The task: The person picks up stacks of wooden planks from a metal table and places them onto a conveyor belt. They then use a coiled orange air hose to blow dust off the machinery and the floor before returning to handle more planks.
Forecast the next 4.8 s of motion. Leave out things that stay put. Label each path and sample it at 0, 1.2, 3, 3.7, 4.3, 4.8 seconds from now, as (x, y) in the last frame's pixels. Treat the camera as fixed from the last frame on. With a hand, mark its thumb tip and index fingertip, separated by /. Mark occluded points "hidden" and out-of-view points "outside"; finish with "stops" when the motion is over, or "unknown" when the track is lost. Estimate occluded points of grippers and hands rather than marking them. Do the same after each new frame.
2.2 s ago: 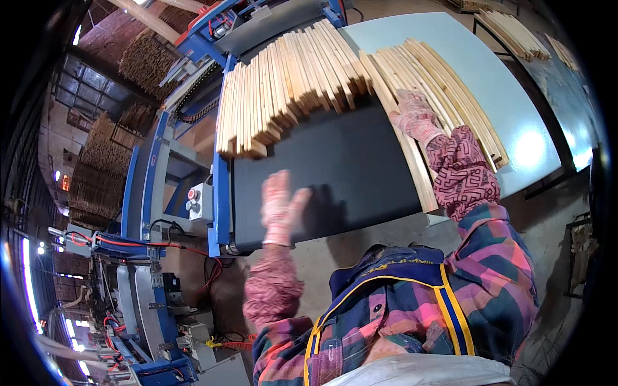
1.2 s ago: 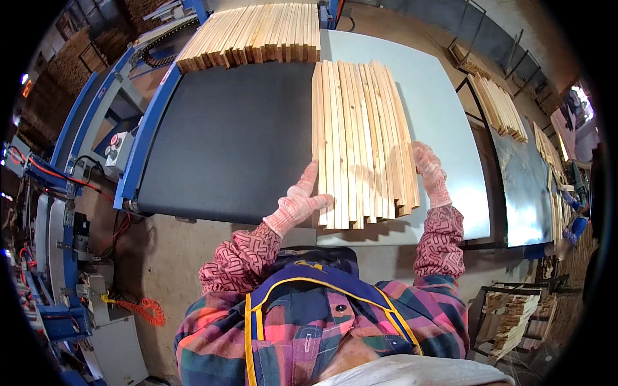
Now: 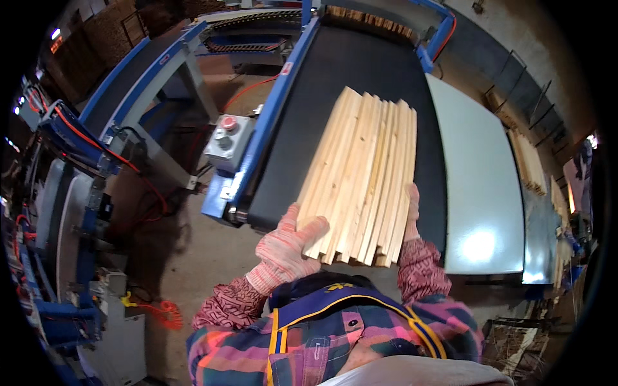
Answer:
stack of wooden planks: (361, 176) (250, 63) stops
left hand: (315, 264)/(322, 222) (443, 253)/(462, 231) (460, 297)/(459, 297) (438, 356)/(426, 361) (414, 363)/(405, 367) (421, 330)/(415, 327)
right hand: (412, 183)/(386, 177) (408, 290)/(400, 280) (430, 350)/(423, 351) (420, 305)/(414, 303) (446, 292)/(440, 296) (454, 248)/(449, 249)

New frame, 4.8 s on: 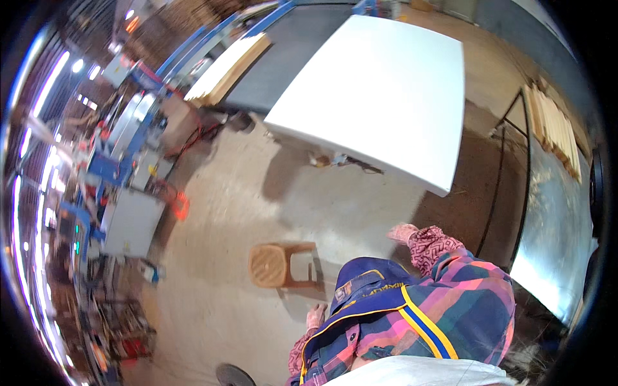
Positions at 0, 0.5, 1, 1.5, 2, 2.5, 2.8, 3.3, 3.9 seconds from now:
left hand: (325, 307)/(324, 302) (326, 196)/(303, 180) (419, 145)/(407, 121) (456, 116)/(447, 94) (467, 70)/(458, 54) (455, 47)/(444, 46) (451, 56)/(444, 58) (471, 46)/(469, 47) (442, 32)/(438, 35)
right hand: (397, 240)/(392, 239) (419, 285)/(419, 281) (449, 255)/(444, 252) (502, 232)/(503, 231) (512, 161)/(511, 163) (506, 114)/(504, 113) (499, 83)/(497, 85) (494, 68)/(496, 70) (483, 44)/(483, 45)

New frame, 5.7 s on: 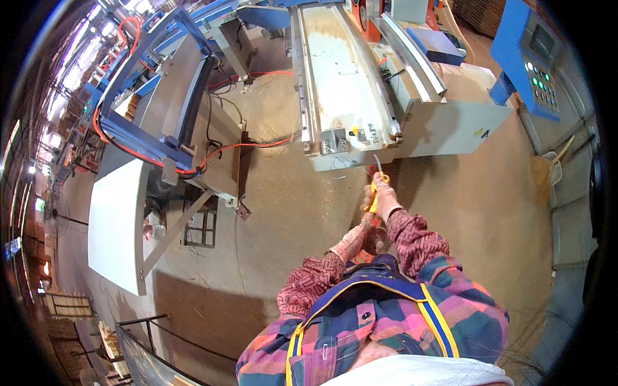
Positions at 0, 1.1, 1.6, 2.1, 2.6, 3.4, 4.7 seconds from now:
orange coiled air hose with yellow blow gun: (372, 220) (367, 193) (375, 172) (381, 170) (385, 170) (348, 234) (377, 241)
left hand: (362, 223)/(371, 223) (346, 178)/(350, 168) (371, 130)/(371, 125) (371, 125)/(377, 117) (375, 123)/(381, 120) (351, 306)/(354, 294) (360, 371)/(366, 347)
right hand: (378, 173)/(369, 185) (372, 83)/(373, 97) (368, 58)/(376, 70) (365, 48)/(372, 59) (367, 50)/(372, 63) (380, 185)/(382, 192) (370, 212)/(378, 204)

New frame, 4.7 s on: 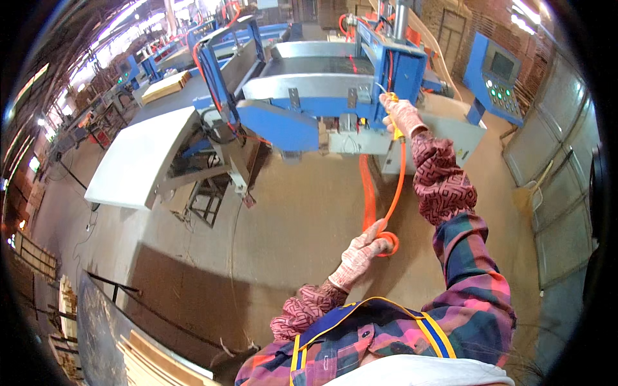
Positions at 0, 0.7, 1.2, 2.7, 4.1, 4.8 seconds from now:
orange coiled air hose with yellow blow gun: (375, 217) (300, 190) (331, 176) (317, 166) (308, 107) (312, 75)
left hand: (382, 243)/(382, 224) (296, 204)/(304, 200) (316, 181)/(317, 181) (304, 161)/(307, 164) (301, 96)/(321, 98) (290, 59)/(306, 53)
right hand: (381, 97)/(384, 108) (358, 129)/(357, 136) (369, 139)/(363, 147) (358, 141)/(357, 144) (333, 57)/(345, 59) (315, 19)/(324, 23)

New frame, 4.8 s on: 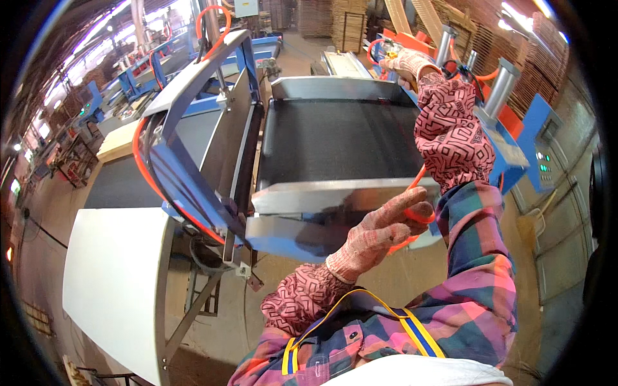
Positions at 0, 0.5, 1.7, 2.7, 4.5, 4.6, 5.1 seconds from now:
orange coiled air hose with yellow blow gun: (410, 227) (397, 203) (394, 202) (386, 302) (392, 288) (388, 289) (375, 283)
left hand: (405, 231)/(421, 194) (403, 152)/(413, 134) (375, 137)/(385, 125) (385, 315)/(383, 308) (398, 312)/(399, 315) (391, 313)/(390, 316) (395, 297)/(393, 297)
right hand: (383, 64)/(396, 73) (378, 58)/(388, 68) (368, 70)/(380, 75) (459, 269)/(454, 272) (444, 253)/(438, 260) stops

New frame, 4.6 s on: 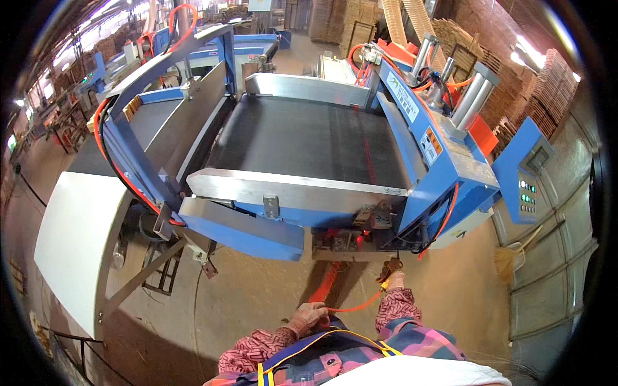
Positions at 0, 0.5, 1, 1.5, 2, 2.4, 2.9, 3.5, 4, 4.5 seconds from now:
orange coiled air hose with yellow blow gun: (328, 288) (315, 280) (313, 287) (334, 289) (368, 303) (371, 313) (365, 300) (368, 296) (352, 293) (334, 288)
left hand: (323, 310)/(324, 313) (330, 295)/(330, 295) (335, 303)/(336, 302) (354, 311)/(352, 305) (354, 317)/(346, 314) (361, 315)/(350, 310) (365, 311)/(360, 305) (371, 307)/(369, 301) (376, 308)/(375, 303) (368, 302)/(371, 299)
right hand: (387, 258)/(380, 263) (389, 260)/(384, 264) (412, 259)/(405, 268) (426, 269)/(417, 274) (401, 254)/(390, 258) (402, 241)/(394, 251) (387, 232)/(383, 232) (379, 238)/(379, 237) (382, 244)/(384, 244) (409, 252)/(408, 256)

